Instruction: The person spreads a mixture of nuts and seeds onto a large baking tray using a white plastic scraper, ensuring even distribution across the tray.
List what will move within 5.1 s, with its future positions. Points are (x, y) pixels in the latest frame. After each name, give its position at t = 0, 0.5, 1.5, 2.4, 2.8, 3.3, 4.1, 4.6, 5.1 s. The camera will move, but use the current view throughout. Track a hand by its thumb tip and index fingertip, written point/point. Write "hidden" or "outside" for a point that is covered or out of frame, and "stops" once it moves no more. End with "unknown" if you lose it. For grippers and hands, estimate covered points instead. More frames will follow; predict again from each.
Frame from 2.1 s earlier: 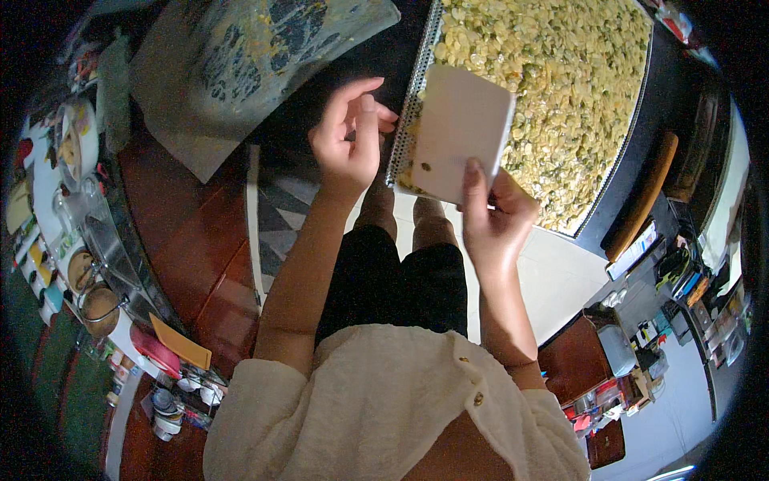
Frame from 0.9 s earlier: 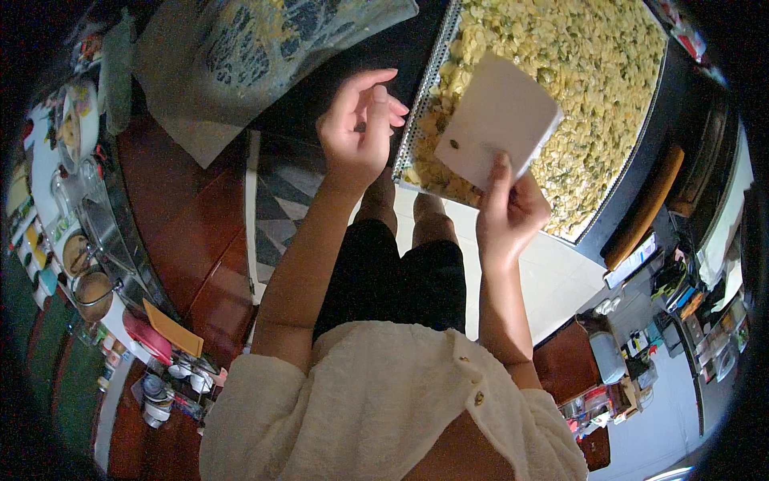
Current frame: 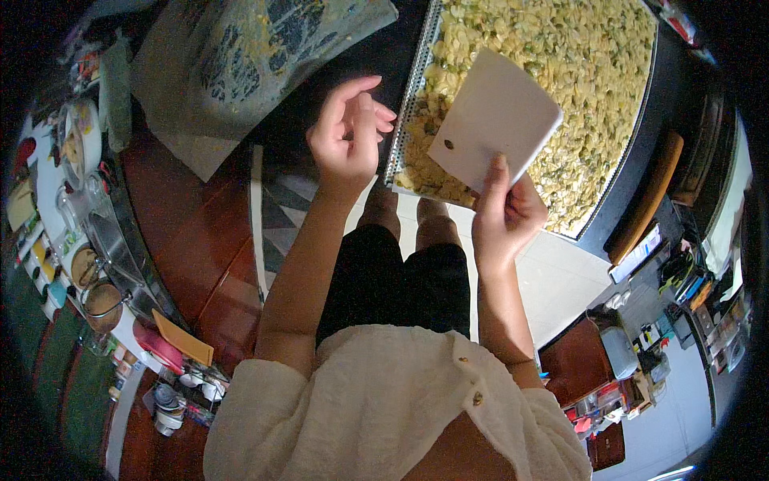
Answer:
white plastic scraper: (494, 121) (469, 97) (469, 128) (487, 48) (506, 29) outside outside (506, 22) (458, 91)
left hand: (363, 97)/(373, 79) (363, 97)/(374, 79) (361, 99)/(372, 83) (380, 83)/(388, 67) (381, 85)/(389, 69) (381, 86)/(389, 69) (381, 84)/(389, 68) (378, 83)/(387, 64) (367, 72)/(374, 55)
right hand: (484, 157)/(478, 170) (470, 132)/(469, 157) (472, 157)/(475, 181) (498, 68)/(498, 94) (523, 54)/(519, 79) outside/(540, 14) outside/(507, 11) (533, 43)/(529, 51) (472, 119)/(477, 134)

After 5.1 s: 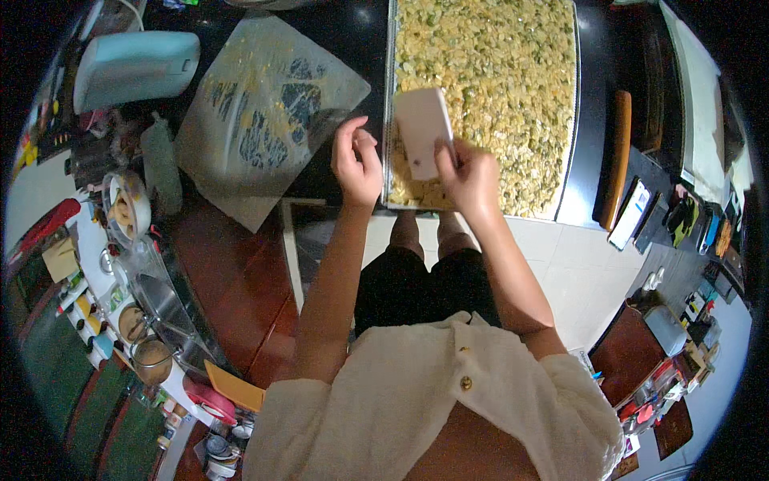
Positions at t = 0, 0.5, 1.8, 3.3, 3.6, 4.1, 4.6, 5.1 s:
white plastic scraper: (425, 132) (450, 149) (484, 185) (497, 181) (533, 175) (538, 181) (510, 187) (513, 122)
left hand: (362, 134)/(364, 121) (357, 154)/(356, 133) (357, 154)/(359, 132) (352, 147)/(345, 132) (352, 147)/(346, 131) (351, 147)/(345, 131) (352, 150)/(346, 134) (356, 153)/(347, 137)
right hand: (439, 149)/(447, 159) (461, 167)/(457, 171) (509, 179)/(506, 168) (530, 183)/(521, 173) (559, 184)/(556, 175) (565, 191)/(562, 182) (532, 191)/(529, 184) (529, 141)/(521, 133)

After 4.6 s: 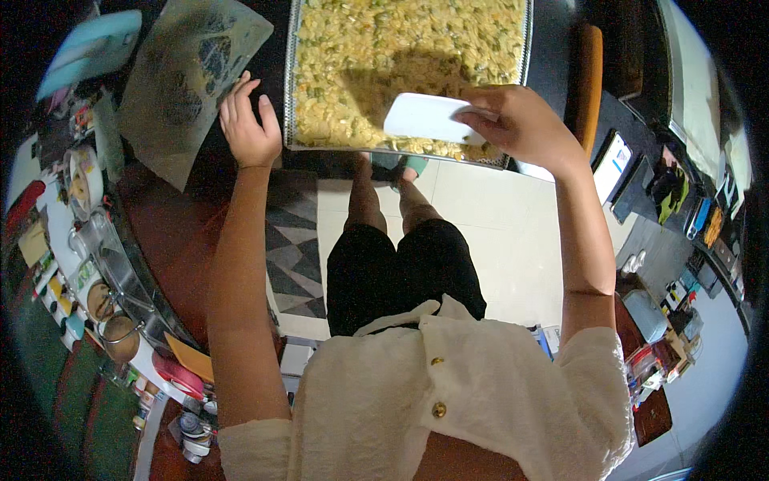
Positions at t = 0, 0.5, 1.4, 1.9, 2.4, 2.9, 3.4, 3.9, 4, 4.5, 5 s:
white plastic scraper: (439, 119) (440, 46) outside outside outside outside (539, 6) (538, 48) (522, 53) (508, 77) (478, 33)
left hand: (262, 94)/(256, 78) (264, 96)/(257, 81) (266, 109)/(263, 94) (270, 114)/(267, 100) (269, 117)/(267, 101) (264, 115)/(265, 102) (260, 110)/(261, 98) (255, 105)/(257, 94) stops
right hand: (466, 123)/(466, 117) (461, 65)/(453, 60) outside outside outside outside (536, 23)/(542, 37) (537, 68)/(544, 85) (533, 76)/(540, 92) (518, 100)/(524, 118) (489, 66)/(502, 73)

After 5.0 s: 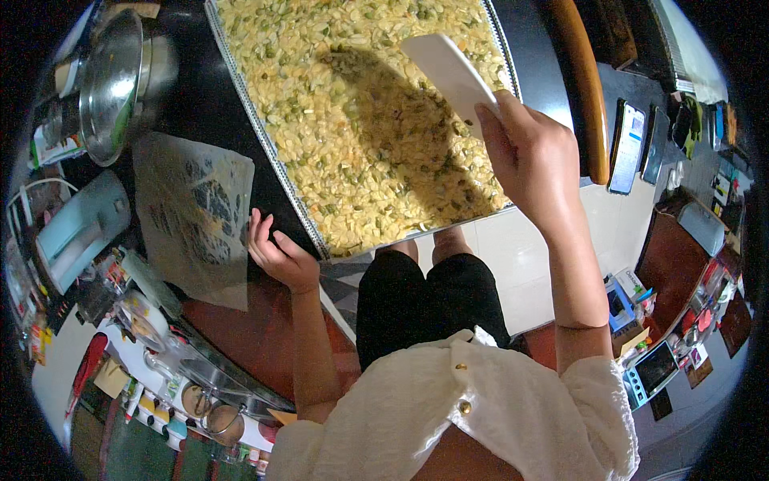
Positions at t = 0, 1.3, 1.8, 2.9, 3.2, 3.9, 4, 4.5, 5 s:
white plastic scraper: (454, 82) (422, 166) (376, 76) (356, 122) outside (343, 149) (338, 133) (302, 30) (368, 173)
left hand: (276, 230)/(268, 216) (278, 232)/(273, 218) (280, 231)/(277, 215) stops
right hand: (481, 119)/(497, 120) (449, 169)/(429, 153) (403, 64)/(403, 58) (360, 88)/(359, 79) outside (387, 161)/(354, 147) (388, 149)/(356, 136) (327, 18)/(326, 11) (411, 161)/(395, 144)

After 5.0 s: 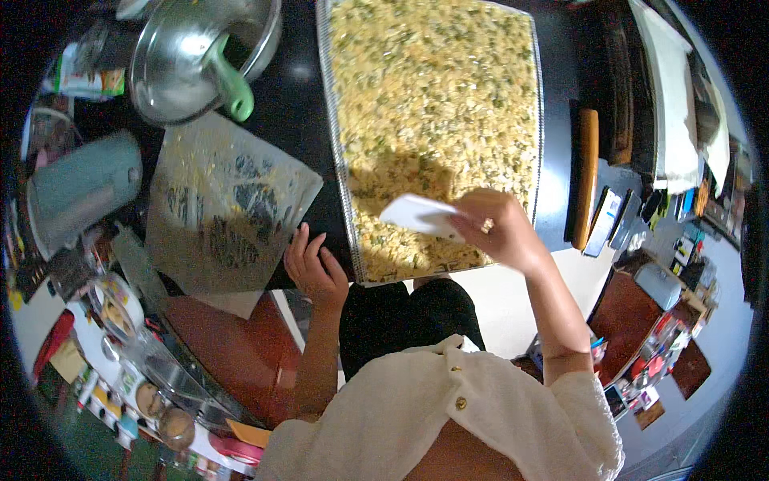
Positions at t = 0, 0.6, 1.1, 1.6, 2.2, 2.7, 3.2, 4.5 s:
white plastic scraper: (427, 216) (523, 88) (471, 43) (534, 72) (573, 131) (525, 174) (544, 214) (505, 159)
right hand: (464, 216)/(454, 200) (530, 95)/(528, 96) (500, 54)/(502, 60) (548, 80)/(545, 84) (578, 143)/(572, 150) (546, 187)/(542, 193) (554, 224)/(549, 230) (533, 177)/(526, 163)

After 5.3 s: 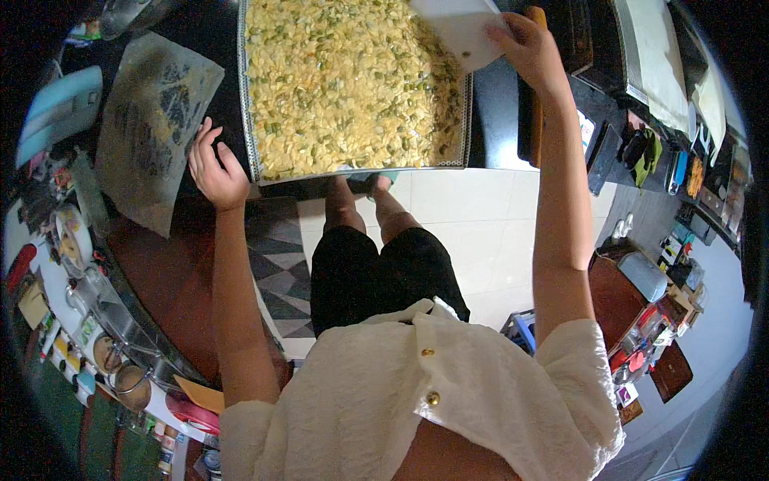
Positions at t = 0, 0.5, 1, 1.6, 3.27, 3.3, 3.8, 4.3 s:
white plastic scraper: (463, 26) (477, 55) (457, 59) (402, 85) (460, 139) (461, 147) (510, 117) (474, 87)
right hand: (496, 28)/(495, 19) (490, 71)/(497, 66) (468, 77)/(473, 74) (451, 107)/(434, 84) (498, 163)/(485, 148) (500, 166)/(486, 150) (533, 139)/(534, 130) (489, 76)/(488, 78)

